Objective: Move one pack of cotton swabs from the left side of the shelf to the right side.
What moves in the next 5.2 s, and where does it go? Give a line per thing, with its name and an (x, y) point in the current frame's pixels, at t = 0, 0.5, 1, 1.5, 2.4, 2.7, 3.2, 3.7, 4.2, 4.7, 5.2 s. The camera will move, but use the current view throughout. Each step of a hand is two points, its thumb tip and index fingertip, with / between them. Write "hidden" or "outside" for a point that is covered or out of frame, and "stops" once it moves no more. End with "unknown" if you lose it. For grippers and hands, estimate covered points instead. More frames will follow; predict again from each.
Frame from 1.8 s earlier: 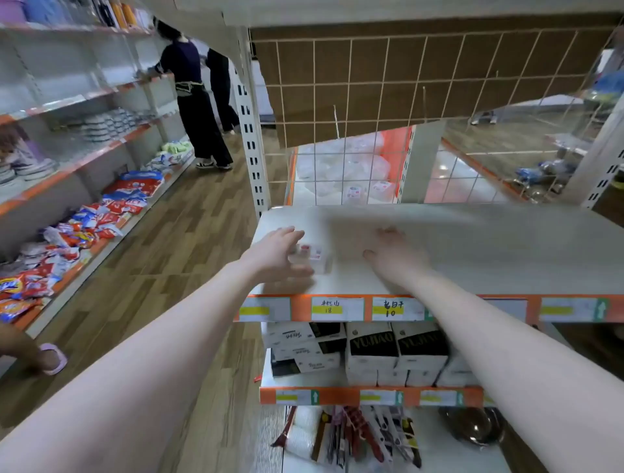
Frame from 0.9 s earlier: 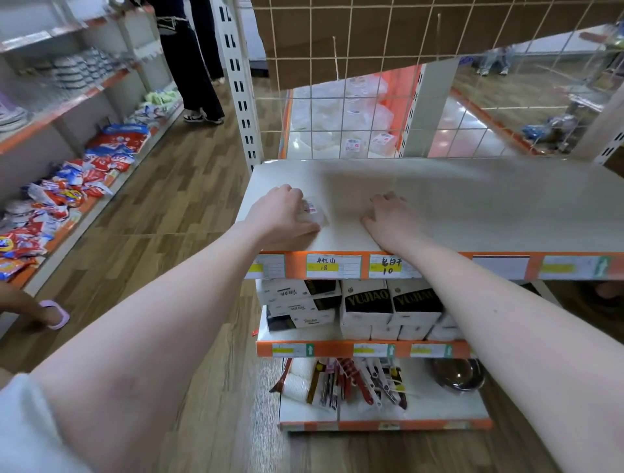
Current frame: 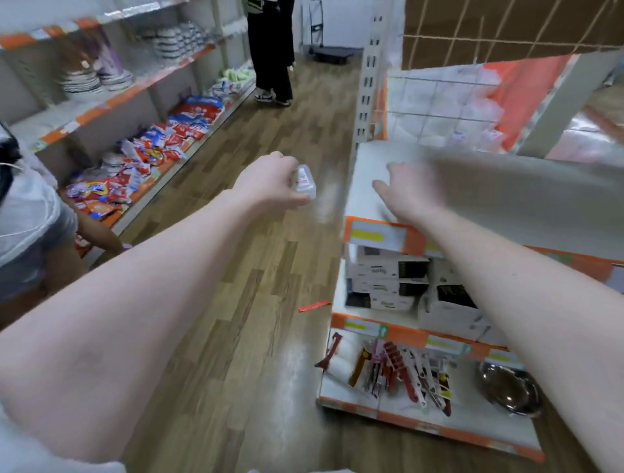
small clear rectangular cotton swab box: (303, 181) (213, 183) (233, 136) (262, 96) (304, 60) (324, 47) (339, 36) (349, 20) (367, 15) (398, 11) (413, 17)
left hand: (309, 196)/(294, 181) (225, 196)/(212, 184) (240, 147)/(233, 138) (267, 106)/(263, 99) (305, 67)/(304, 63) (325, 54)/(324, 50) (340, 43)/(339, 38) (349, 26)/(351, 23) (367, 20)/(370, 17) (396, 15)/(404, 9) (410, 20)/(420, 16)
right hand: (378, 177)/(392, 177) (271, 176)/(283, 170) (274, 141)/(284, 140) (292, 103)/(302, 104) (326, 67)/(334, 68) (344, 51)/(349, 51) (355, 39)/(359, 41) (365, 24)/(371, 25) (381, 20)/(388, 20) (408, 18)/(414, 19) (418, 21)/(424, 23)

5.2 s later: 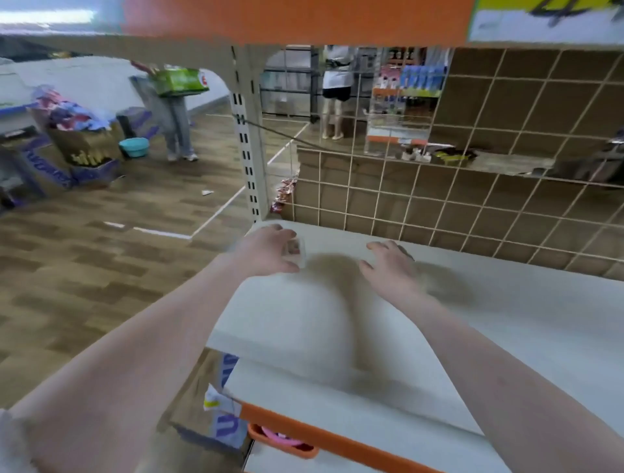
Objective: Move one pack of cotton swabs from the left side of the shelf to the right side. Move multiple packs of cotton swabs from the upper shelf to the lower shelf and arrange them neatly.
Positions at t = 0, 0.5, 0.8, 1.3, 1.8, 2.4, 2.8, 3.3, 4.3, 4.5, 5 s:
small clear rectangular cotton swab box: (293, 251) (301, 246) (301, 243) (291, 234) (283, 223) (282, 222) (281, 227) (281, 227) hidden hidden hidden
left hand: (299, 264)/(295, 230) (304, 261)/(309, 233) (302, 257)/(305, 231) (294, 254)/(297, 231) (287, 244)/(288, 221) (284, 246)/(286, 223) (279, 267)/(279, 242) (317, 290)/(318, 263) outside outside outside
right hand: (362, 257)/(369, 245) (357, 265)/(367, 255) (355, 268)/(366, 260) (357, 266)/(367, 261) (357, 267)/(366, 261) (357, 267)/(366, 260) (371, 285)/(381, 271) (423, 323)/(442, 304) outside outside outside

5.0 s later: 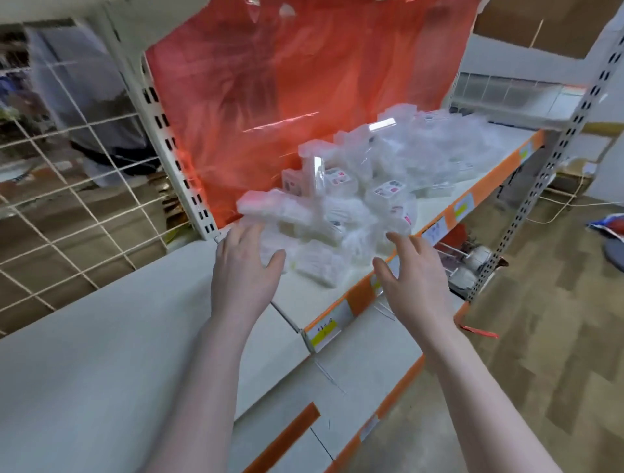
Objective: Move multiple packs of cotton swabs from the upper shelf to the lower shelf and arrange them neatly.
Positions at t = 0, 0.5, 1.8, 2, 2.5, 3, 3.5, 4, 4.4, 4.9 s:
clear round cotton swab jar: hidden (402, 221) (393, 234) (389, 240) (394, 220) (401, 202) (393, 206) (396, 202) (393, 197) (395, 195)
left hand: (277, 247)/(260, 220) (301, 231)/(275, 214) (320, 246)/(287, 234) (318, 243)/(285, 231) (320, 244)/(289, 231) (335, 256)/(318, 239) (341, 267)/(321, 244) (331, 282)/(328, 243) (345, 276)/(323, 243) (346, 266)/(309, 244)
right hand: (378, 257)/(389, 230) (398, 216)/(396, 196) (402, 256)/(375, 220) (404, 271)/(374, 232) (394, 237)/(379, 205) (396, 220)/(385, 183) (387, 223)/(375, 185) (389, 219)/(379, 181) (386, 214)/(377, 178) (389, 204)/(372, 167)

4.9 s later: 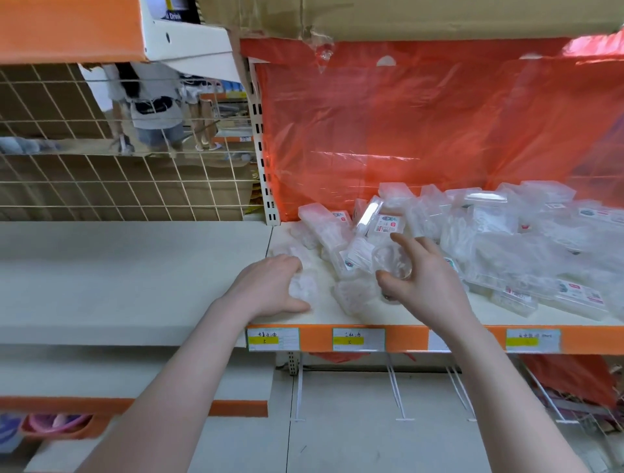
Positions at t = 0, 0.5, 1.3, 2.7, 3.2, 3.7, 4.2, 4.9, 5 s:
clear round cotton swab jar: (391, 265) (323, 273) (105, 278) (157, 223) stops
small clear rectangular cotton swab box: (301, 288) (227, 301) outside (47, 235) (43, 238) (9, 244) outside outside outside
left hand: (313, 301)/(303, 266) (243, 310)/(230, 268) outside (62, 245)/(75, 219) (59, 246)/(69, 218) (22, 256)/(34, 228) outside outside outside
right hand: (378, 270)/(389, 228) (310, 270)/(313, 232) (71, 274)/(100, 238) (141, 223)/(156, 199) (137, 222)/(153, 196) (112, 218)/(118, 209) (11, 244)/(24, 233) outside/(13, 241) outside/(14, 242)

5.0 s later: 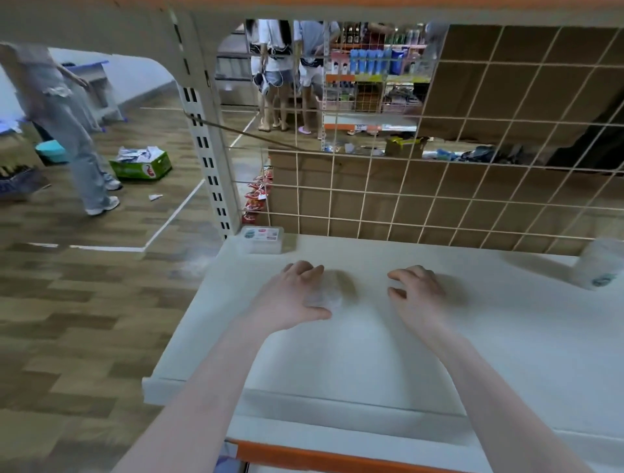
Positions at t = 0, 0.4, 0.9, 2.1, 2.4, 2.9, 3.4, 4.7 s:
small clear rectangular cotton swab box: (326, 291) (320, 282) (320, 268) (312, 241) (309, 240) (307, 243) (308, 244) hidden
left hand: (331, 311)/(324, 264) (328, 277)/(316, 282) (327, 262)/(325, 249) (318, 250)/(319, 226) (311, 248)/(307, 221) (303, 251)/(306, 223) (312, 258)/(311, 231) outside
right hand: (392, 284)/(389, 272) (393, 285)/(388, 276) (394, 284)/(389, 275) (393, 295)/(389, 290) (393, 292)/(388, 288) (393, 285)/(388, 277) (414, 288)/(414, 271) outside

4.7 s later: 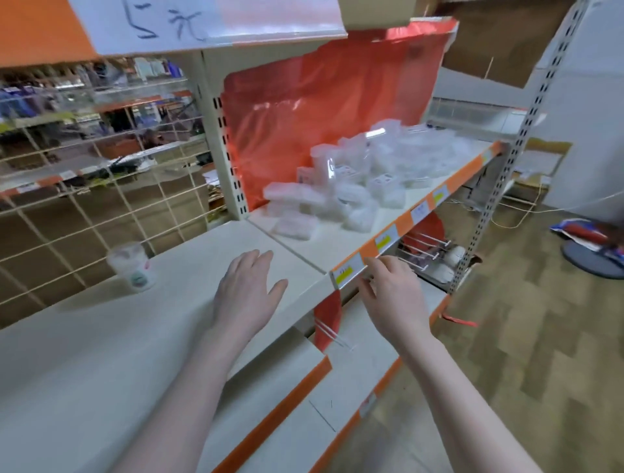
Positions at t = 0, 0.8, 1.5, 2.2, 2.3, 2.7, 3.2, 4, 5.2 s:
small clear rectangular cotton swab box: (295, 226) (295, 226) (295, 226) (302, 226) (300, 223) (300, 221) (295, 227) (219, 287) outside
small clear rectangular cotton swab box: (350, 193) (350, 193) (350, 193) (344, 196) (345, 196) (346, 195) (353, 193) (297, 238) outside
left hand: (284, 271)/(269, 242) (321, 220)/(304, 200) (332, 233)/(313, 213) (310, 228)/(301, 207) (309, 227)/(298, 207) (313, 224)/(294, 202) (309, 229)/(291, 217) (245, 288)/(209, 262) outside
right hand: (364, 282)/(370, 268) (369, 231)/(371, 215) (364, 204)/(362, 188) (349, 203)/(348, 186) (348, 202)/(348, 183) (344, 201)/(347, 181) (356, 200)/(354, 180) (304, 245)/(294, 224) outside

